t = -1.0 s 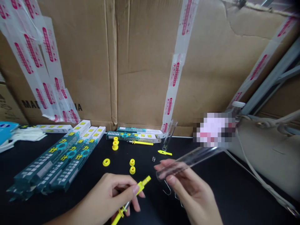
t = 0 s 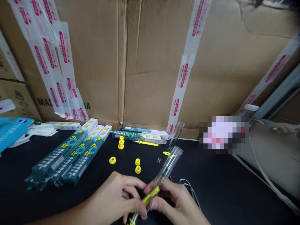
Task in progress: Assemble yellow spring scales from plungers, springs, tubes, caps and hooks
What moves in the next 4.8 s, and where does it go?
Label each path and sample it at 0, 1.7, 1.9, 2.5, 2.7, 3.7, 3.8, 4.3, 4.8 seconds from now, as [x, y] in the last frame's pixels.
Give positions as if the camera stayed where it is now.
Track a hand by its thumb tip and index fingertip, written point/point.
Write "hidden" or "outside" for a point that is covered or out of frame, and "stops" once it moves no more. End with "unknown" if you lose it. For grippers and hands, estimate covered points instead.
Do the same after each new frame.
yellow plunger with spring and hook: [134, 218] [133, 179] [135, 172] [137, 169] [139, 165] [141, 172] [140, 171] [143, 174] [142, 172]
clear plastic tube: [164, 175] [123, 136] [118, 134] [122, 139] [138, 160] [141, 170] [140, 170] [142, 173] [142, 170]
left hand: [146, 212]/[152, 200] [131, 153]/[130, 150] [132, 153]/[132, 149] [137, 159]/[138, 156] [149, 187]/[150, 176] [147, 207]/[160, 199] [148, 208]/[160, 199] [157, 201]/[155, 211] [156, 203]/[156, 202]

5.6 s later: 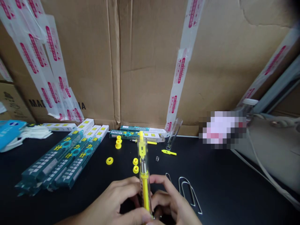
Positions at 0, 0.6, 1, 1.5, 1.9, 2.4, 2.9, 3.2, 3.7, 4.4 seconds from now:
yellow plunger with spring and hook: [144, 179] [146, 205] [144, 201] [138, 180] [136, 169] [123, 167] [140, 171] [165, 193] [159, 168] [147, 181]
clear plastic tube: [144, 176] [140, 167] [135, 161] [133, 162] [136, 168] [123, 167] [140, 171] [167, 190] [159, 168] [146, 182]
left hand: [154, 217]/[155, 215] outside/[159, 196] [147, 203]/[149, 193] [148, 207]/[150, 195] [153, 214]/[155, 199] [147, 201]/[148, 192] [150, 214]/[156, 200] outside/[161, 215] [135, 182]/[140, 171] [120, 205]/[115, 198]
right hand: outside/[145, 184] [139, 223]/[144, 183] outside/[136, 176] outside/[138, 175] [145, 217]/[146, 177] [146, 204]/[148, 175] [154, 214]/[149, 163] [170, 189]/[164, 152] [187, 155]/[176, 147] [170, 168]/[166, 159]

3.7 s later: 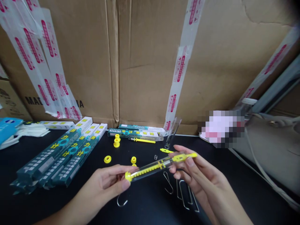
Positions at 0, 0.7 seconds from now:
yellow plunger with spring and hook: [157, 167] [145, 180]
clear plastic tube: [157, 167] [144, 181]
left hand: [133, 180]/[137, 170] [116, 203]/[112, 196]
right hand: [185, 154]/[174, 146] [167, 167]/[164, 158]

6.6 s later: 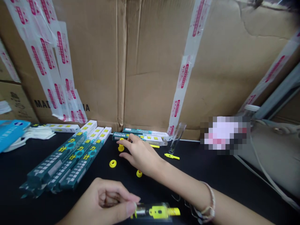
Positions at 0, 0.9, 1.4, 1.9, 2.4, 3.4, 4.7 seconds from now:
yellow plunger with spring and hook: [135, 211] hidden hidden [129, 194] [131, 192] hidden [129, 189]
clear plastic tube: [136, 211] hidden hidden [130, 194] [131, 192] hidden [129, 189]
yellow flanged tube cap: [121, 148] [172, 172] [169, 186] [170, 183] [165, 184] [159, 192] [155, 180]
small yellow adjusting nut: [139, 173] [139, 173] [139, 173] [139, 173] [139, 173] [139, 173] [166, 175]
right hand: [122, 155]/[118, 143] [170, 175]/[174, 176] [165, 191]/[165, 181] [167, 187]/[166, 180] [166, 191]/[160, 179] [158, 201]/[159, 182] [166, 177]/[164, 174]

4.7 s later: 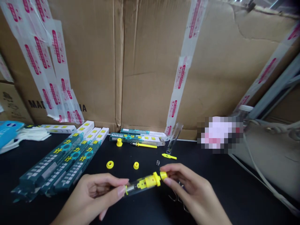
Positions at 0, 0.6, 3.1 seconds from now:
small yellow adjusting nut: [163, 176] [163, 182] [162, 181]
right hand: [163, 177]/[161, 174] [163, 183]/[162, 177] [163, 182]/[158, 181]

